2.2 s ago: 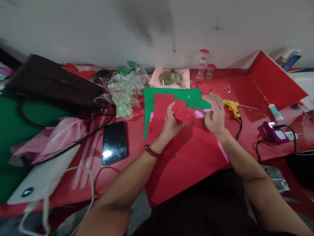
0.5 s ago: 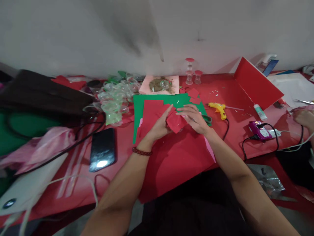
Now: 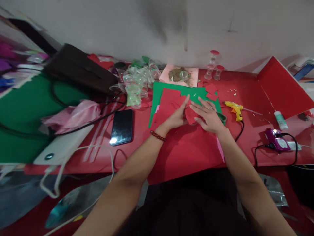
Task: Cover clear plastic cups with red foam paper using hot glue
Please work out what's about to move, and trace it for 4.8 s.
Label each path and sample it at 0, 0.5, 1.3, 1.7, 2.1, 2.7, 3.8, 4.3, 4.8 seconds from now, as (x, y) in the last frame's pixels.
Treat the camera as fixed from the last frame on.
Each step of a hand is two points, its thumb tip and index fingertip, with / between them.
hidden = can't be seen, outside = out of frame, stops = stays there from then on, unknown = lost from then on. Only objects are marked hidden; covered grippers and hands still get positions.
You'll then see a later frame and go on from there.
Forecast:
left hand: (195, 123)/(191, 95) (194, 123)/(191, 95) (194, 122)/(195, 101) (194, 121)/(198, 107) (189, 112)/(193, 110) (187, 114)/(192, 109) (189, 111)/(186, 98) (189, 111)/(188, 100) (183, 112)/(191, 104)
right hand: (193, 118)/(186, 108) (191, 122)/(183, 110) (201, 110)/(195, 110) (200, 111)/(195, 111) (199, 113)/(195, 110) (199, 113)/(197, 112) (195, 110)/(200, 113) (196, 110)/(201, 113) (202, 110)/(198, 111)

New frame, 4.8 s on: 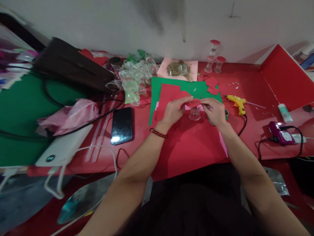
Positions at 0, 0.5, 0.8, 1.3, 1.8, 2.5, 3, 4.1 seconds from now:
left hand: (184, 108)/(193, 98) (188, 102)/(192, 99) (182, 100)/(184, 96) (183, 95)/(184, 96) (195, 113)/(197, 110) (198, 117)/(198, 115) (193, 110)/(197, 114) (192, 106)/(192, 104)
right hand: (203, 105)/(199, 106) (203, 108)/(197, 106) (187, 128)/(184, 106) (197, 119)/(186, 108) (203, 110)/(196, 112) (200, 115)/(197, 115) (202, 114)/(199, 116) (203, 105)/(205, 106)

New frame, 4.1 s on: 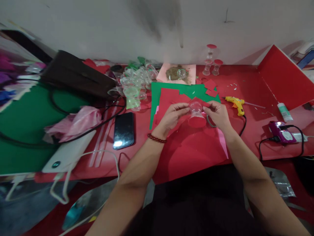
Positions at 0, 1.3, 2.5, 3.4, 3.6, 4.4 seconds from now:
clear plastic cup assembly with red foam ends: (196, 114) (183, 104) (182, 97) stops
scissors with grey-green handles: (210, 118) (207, 110) (201, 109) stops
left hand: (191, 109)/(191, 107) (178, 98)/(178, 98) (175, 95)/(175, 97) (173, 92)/(175, 97) (173, 92)/(174, 97) (170, 91)/(176, 92)
right hand: (202, 107)/(204, 109) (212, 118)/(213, 109) (193, 111)/(196, 112) stops

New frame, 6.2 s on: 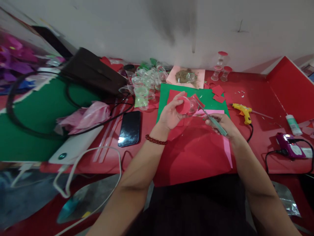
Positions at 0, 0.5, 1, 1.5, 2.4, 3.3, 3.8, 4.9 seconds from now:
clear plastic cup assembly with red foam ends: (188, 106) (187, 103) (185, 103) (176, 100) (194, 114) (202, 111) (202, 111) hidden
scissors with grey-green handles: (209, 117) (209, 116) (207, 115) (224, 104) (229, 100) (218, 89) (223, 93) (231, 93)
left hand: (183, 100)/(185, 92) (183, 98)/(184, 94) (182, 97)/(182, 94) (168, 91)/(169, 93) (194, 109)/(193, 103) (211, 103)/(210, 112) (210, 110)/(214, 118) (213, 107)/(211, 110)
right hand: (202, 122)/(202, 119) (202, 121)/(203, 119) (200, 122)/(204, 118) (221, 103)/(217, 106) (233, 99)/(220, 102) (228, 106)/(224, 99) (235, 100)/(224, 111) (214, 108)/(226, 92)

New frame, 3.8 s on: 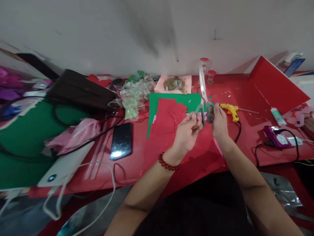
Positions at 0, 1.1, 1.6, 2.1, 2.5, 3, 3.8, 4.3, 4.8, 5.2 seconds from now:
clear plastic cup assembly with red foam ends: (183, 118) hidden hidden (181, 114) (168, 107) (166, 106) (171, 110) (170, 109) (168, 108) (170, 111)
scissors with grey-green handles: (204, 96) (211, 95) (210, 103) (205, 106) (192, 116) (188, 120) (191, 117) (192, 117) stops
left hand: (195, 113)/(197, 121) (196, 110)/(194, 113) unknown
right hand: (216, 101)/(210, 112) (199, 110)/(209, 95) (203, 106)/(204, 105) (199, 110)/(201, 109) (190, 119)/(190, 122) (184, 124)/(188, 126) (186, 120)/(190, 121) (186, 121)/(191, 122) unknown

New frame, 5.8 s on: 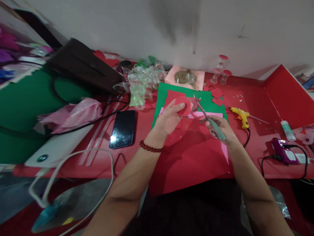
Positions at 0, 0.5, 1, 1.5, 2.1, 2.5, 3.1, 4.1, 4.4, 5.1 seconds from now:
clear plastic cup assembly with red foam ends: (186, 106) (183, 104) (185, 104) (184, 103) (184, 104) (187, 107) (188, 109) (188, 106) (188, 105) (193, 118)
scissors with grey-green handles: (207, 117) (206, 118) (205, 117) (204, 113) (205, 114) (213, 112) (212, 114) (206, 116) (206, 118) hidden
left hand: (184, 103)/(182, 100) (182, 102)/(178, 96) (182, 102)/(182, 100) (182, 101)/(181, 102) (182, 101)/(182, 102) (187, 107)/(185, 99) (186, 106)/(187, 97) (184, 104)/(182, 94) (184, 104)/(182, 94) (192, 119)/(193, 99)
right hand: (202, 123)/(204, 121) (201, 123)/(203, 121) (200, 121)/(201, 120) (201, 123)/(203, 116) (200, 120)/(202, 120) (205, 115)/(210, 113) (206, 116)/(206, 117) (201, 120)/(202, 120) (199, 120)/(201, 121) unknown

